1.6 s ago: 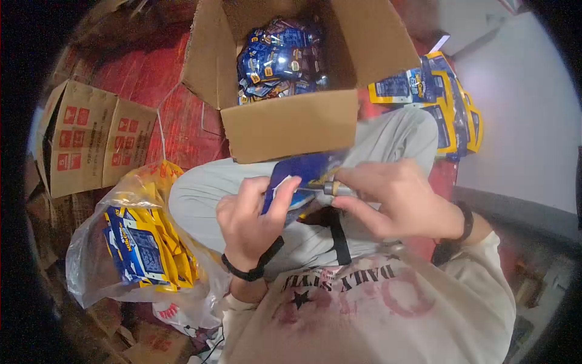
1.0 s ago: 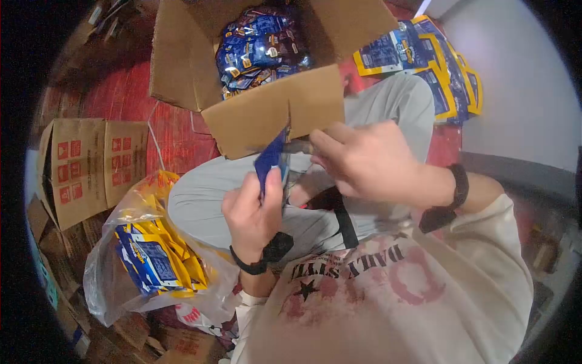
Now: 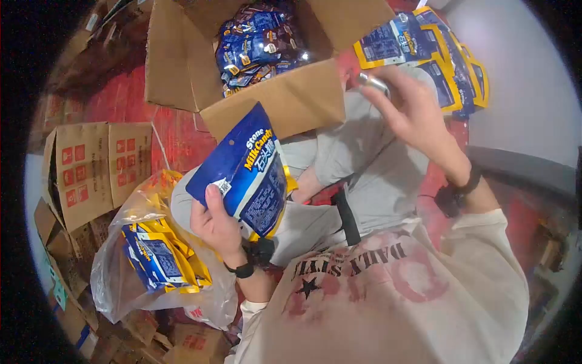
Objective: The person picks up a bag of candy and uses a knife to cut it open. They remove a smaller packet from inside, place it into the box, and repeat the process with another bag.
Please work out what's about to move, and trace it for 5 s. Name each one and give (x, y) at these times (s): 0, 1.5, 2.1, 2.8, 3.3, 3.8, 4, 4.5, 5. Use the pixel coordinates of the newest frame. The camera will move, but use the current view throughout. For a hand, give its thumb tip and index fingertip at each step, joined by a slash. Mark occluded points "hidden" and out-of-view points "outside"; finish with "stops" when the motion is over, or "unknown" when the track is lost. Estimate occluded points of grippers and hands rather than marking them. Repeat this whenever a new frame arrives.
blue and yellow candy bag: (250, 175) (252, 189) (260, 200) (285, 190) (296, 189) (305, 212) (305, 211) (241, 255) (109, 265)
clear packet of brown and blue candies: hidden hidden (305, 184) (317, 181) hidden hidden hidden (380, 49) (262, 37)
left hand: (208, 186)/(212, 173) (231, 179)/(238, 178) (236, 166)/(239, 168) (275, 170)/(268, 162) (284, 173)/(278, 167) (309, 181)/(305, 176) (305, 190)/(303, 171) (290, 258)/(286, 254) (150, 322)/(167, 325)
right hand: (368, 92)/(373, 79) (265, 179)/(255, 162) (349, 202)/(341, 197) (322, 183)/(288, 169) (326, 200)/(309, 201) (346, 203)/(327, 198) (358, 206)/(335, 202) (368, 72)/(359, 33) (308, 77)/(299, 51)

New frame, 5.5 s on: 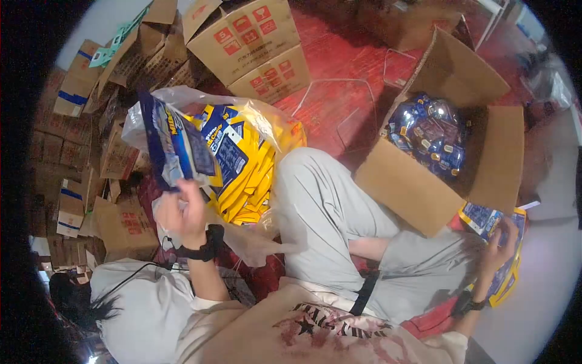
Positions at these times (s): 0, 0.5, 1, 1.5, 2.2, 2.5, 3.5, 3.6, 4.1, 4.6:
knife with wooden handle: hidden hidden hidden hidden hidden hidden (494, 219) (492, 219) (501, 212) (485, 211)
blue and yellow candy bag: (180, 144) (211, 145) (216, 143) (258, 151) stops
blue and yellow candy bag: (482, 220) (482, 220) (482, 220) (482, 220) (482, 220) (493, 215) (473, 202) (472, 202) (483, 189) (479, 185)
left hand: (182, 179)/(184, 199) (211, 183)/(205, 188) (204, 182)/(200, 174) (345, 244)/(366, 225) (345, 209)/(347, 173) (349, 204)/(351, 175) (361, 201)/(358, 181) (361, 200)/(358, 180) (359, 209)/(361, 180) (359, 214)/(358, 181)
right hand: (500, 228)/(505, 219) (472, 233)/(474, 232) (460, 239)/(460, 238) (454, 255)/(452, 253) (451, 165)/(451, 169) (464, 189)/(466, 188) (477, 228)/(477, 227) (474, 226)/(474, 225) (483, 206)/(482, 210) (475, 202)/(472, 204)

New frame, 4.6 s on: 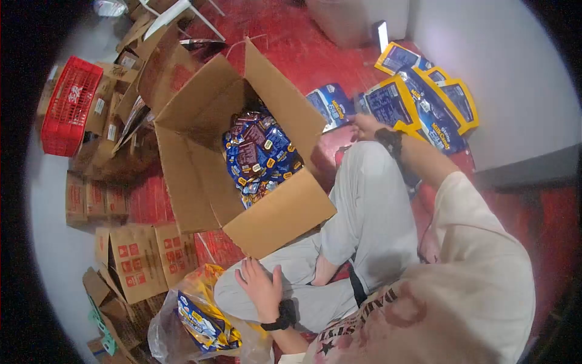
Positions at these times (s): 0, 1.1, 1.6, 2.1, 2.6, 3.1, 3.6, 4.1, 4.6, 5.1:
knife with wooden handle: (362, 106) (405, 198) (339, 185) (366, 183) (304, 226) (303, 231) (291, 228) (283, 233) (275, 217) (284, 233)
blue and yellow candy bag: (329, 106) (348, 223) (354, 193) (309, 231) (292, 241) (289, 242) (288, 237) stops
left hand: (278, 269)/(252, 258) (374, 272)/(325, 230) (328, 221)/(332, 222) (262, 239)/(262, 240) (273, 242)/(274, 243) (273, 239)/(269, 236) stops
right hand: (346, 116)/(348, 119) (362, 253)/(365, 262) (348, 213)/(349, 201) (386, 215)/(374, 178) (325, 244)/(325, 223) (316, 241)/(325, 233) (315, 245)/(313, 231) (301, 243)/(304, 231) (300, 247)/(299, 231) (303, 246)/(310, 234)

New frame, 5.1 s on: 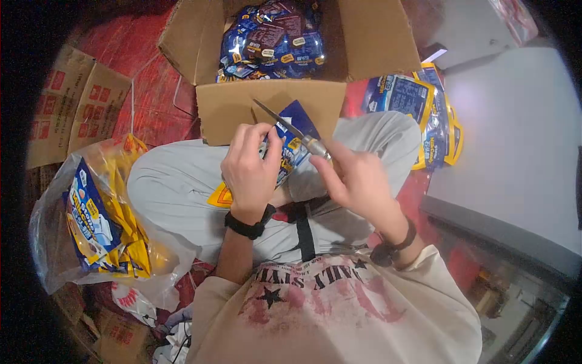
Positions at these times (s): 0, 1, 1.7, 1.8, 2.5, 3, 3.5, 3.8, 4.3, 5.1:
knife with wooden handle: (296, 133) (299, 144) (299, 155) (296, 154) (221, 163) (197, 173) (220, 170) (233, 185) (253, 196) (235, 175)
blue and yellow candy bag: (286, 146) (287, 150) (302, 155) (297, 154) (216, 168) (206, 185) (210, 182) (203, 215) (197, 239) (199, 226)
left hand: (272, 132)/(268, 131) (272, 135)/(268, 133) (297, 162)/(291, 158) (287, 161)/(282, 157) (185, 163)/(171, 161) (179, 173)/(167, 181) (171, 177)/(166, 168) (167, 209)/(157, 193) (159, 240)/(152, 229) (173, 236)/(164, 228)
right hand: (316, 161)/(326, 152) (329, 188)/(319, 153) (338, 203)/(319, 156) (336, 204)/(316, 156) (258, 187)/(279, 171) (237, 194)/(262, 179) (250, 191)/(269, 174) (269, 209)/(287, 190) (290, 219)/(306, 200) (281, 197)/(294, 183)

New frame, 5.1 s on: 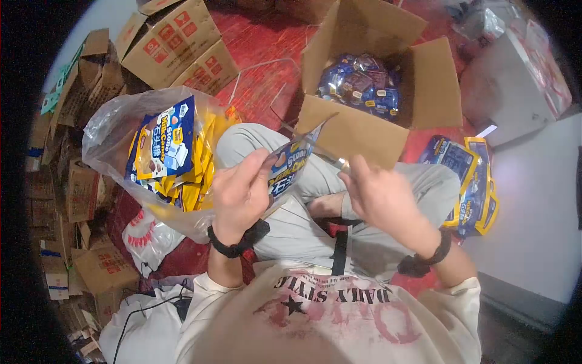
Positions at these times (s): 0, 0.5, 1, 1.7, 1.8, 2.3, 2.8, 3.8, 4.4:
knife with wooden handle: (323, 152) (331, 164) (337, 161) (364, 174) (377, 172) (380, 167) (441, 147) (423, 139) (433, 153)
blue and yellow candy bag: (291, 164) (292, 169) (303, 161) (358, 167) (366, 177) (347, 173) (251, 139) (345, 125) (389, 131)
left hand: (266, 164)/(268, 151) (277, 171)/(280, 162) (291, 166)/(288, 159) (345, 192)/(351, 182) (348, 202)/(355, 190) (307, 181)/(322, 166) (223, 143)/(227, 142) (228, 118)/(258, 140) (281, 30)/(289, 37)
right hand: (348, 179)/(359, 172) (348, 188)/(362, 175) (355, 182)/(363, 172) (371, 187)/(381, 179) (379, 186)/(389, 181) (396, 189)/(406, 175) (428, 168)/(436, 159) (401, 154)/(385, 147) (427, 167)/(414, 160)

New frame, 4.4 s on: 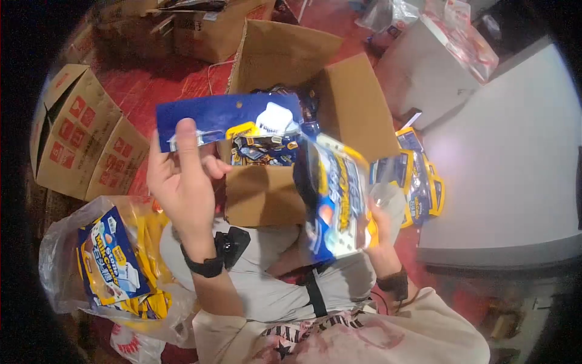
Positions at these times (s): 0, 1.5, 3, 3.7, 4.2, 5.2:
knife with wooden handle: (375, 182) (457, 194) hidden (405, 195) (480, 217) (361, 210)
blue and yellow candy bag: (332, 196) (391, 113) (103, 244) hidden hidden (126, 250)
blue and yellow candy bag: (391, 170) (391, 170) (391, 170) (397, 168) (450, 177) (320, 209)
left hand: (182, 125)/(194, 128) (283, 157)/(279, 155) (117, 278)/(108, 267) (325, 267)/(320, 264) (331, 262)/(330, 255) (301, 208)/(298, 207)
right hand: (373, 198)/(358, 196) (404, 150)/(411, 134) (417, 194)/(414, 195) (405, 211)/(410, 210) (457, 210)/(455, 213) (360, 244)/(362, 236)

